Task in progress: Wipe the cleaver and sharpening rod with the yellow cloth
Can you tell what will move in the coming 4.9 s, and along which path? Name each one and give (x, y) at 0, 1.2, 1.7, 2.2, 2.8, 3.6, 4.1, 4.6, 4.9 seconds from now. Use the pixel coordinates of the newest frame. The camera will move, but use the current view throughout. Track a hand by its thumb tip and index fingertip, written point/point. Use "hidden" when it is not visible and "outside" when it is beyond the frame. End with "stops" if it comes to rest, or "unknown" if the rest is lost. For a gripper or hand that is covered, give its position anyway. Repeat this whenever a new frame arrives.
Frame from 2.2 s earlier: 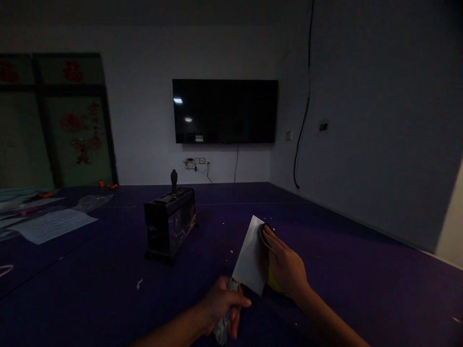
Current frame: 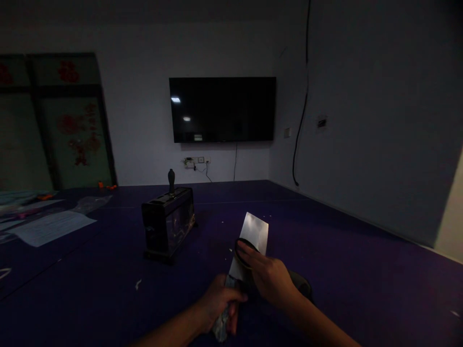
steel cleaver: (245, 259) (250, 275) (250, 278) (249, 273) (244, 266) (237, 260) (235, 258) stops
yellow and gray cloth: (255, 267) (273, 269) (275, 271) (276, 270) (274, 270) (269, 275) (267, 276) stops
left hand: (246, 297)/(236, 310) (252, 306)/(242, 307) (251, 312)/(238, 314) (250, 307)/(234, 314) (246, 297)/(231, 310) (241, 287)/(228, 303) (238, 284)/(228, 301) (237, 283)/(228, 300) (236, 283)/(229, 297)
right hand: (256, 268)/(235, 253) (272, 250)/(257, 236) (273, 248)/(259, 232) (276, 246)/(263, 230) (276, 246)/(264, 230) (268, 254)/(254, 238) (265, 258)/(249, 244) (265, 262)/(247, 251) (264, 263)/(247, 256)

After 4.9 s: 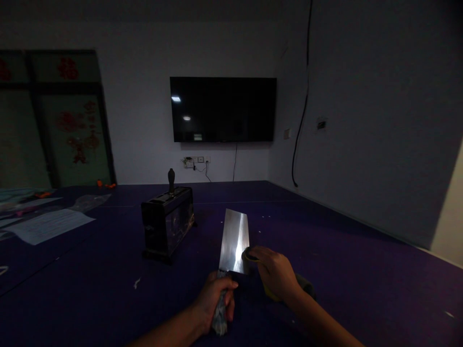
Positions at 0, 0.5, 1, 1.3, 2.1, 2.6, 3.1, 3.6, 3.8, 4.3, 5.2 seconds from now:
steel cleaver: (231, 257) (231, 256) (223, 226) (198, 187) (159, 163) (161, 168) (160, 167) (162, 168) (171, 170) (182, 182) (185, 182)
yellow and gray cloth: (264, 279) (259, 277) (271, 284) (272, 287) (274, 286) stops
left hand: (235, 283)/(228, 297) (235, 282)/(229, 295) (227, 258)/(215, 259) (181, 198)/(181, 191) (158, 155)/(148, 145) (161, 158)/(153, 147) (167, 147)/(156, 141) (160, 159)/(156, 153) (174, 155)/(172, 158) (188, 176)/(189, 181) (191, 178)/(173, 174)
right hand: (262, 263)/(246, 256) (258, 272)/(246, 274) (265, 267)/(252, 264) (265, 267)/(252, 264) (266, 264)/(254, 261) stops

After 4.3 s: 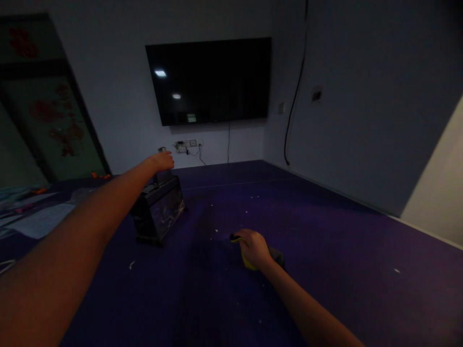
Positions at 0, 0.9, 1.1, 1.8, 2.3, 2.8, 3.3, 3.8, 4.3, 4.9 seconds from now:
yellow and gray cloth: (249, 258) (247, 260) (248, 260) (248, 260) (245, 258) (233, 254) (215, 255) (215, 258) (215, 262) (213, 263)
black-handled sharpening rod: hidden (154, 176) (154, 175) (134, 118) (198, 244) (215, 255) stops
left hand: (166, 166)/(167, 171) (167, 169)/(149, 166) (165, 174)/(154, 177) (136, 85)/(133, 103) (202, 272)/(214, 259) (216, 296)/(222, 290) (213, 299)/(221, 290) (216, 314)/(223, 289) (212, 273)/(207, 262) (216, 274)/(212, 264)
right hand: (242, 242)/(232, 238) (242, 242)/(231, 238) (242, 242)/(231, 238) (242, 242)/(231, 238) (238, 242)/(229, 235) (227, 234)/(224, 236) (219, 238)/(206, 251) unknown

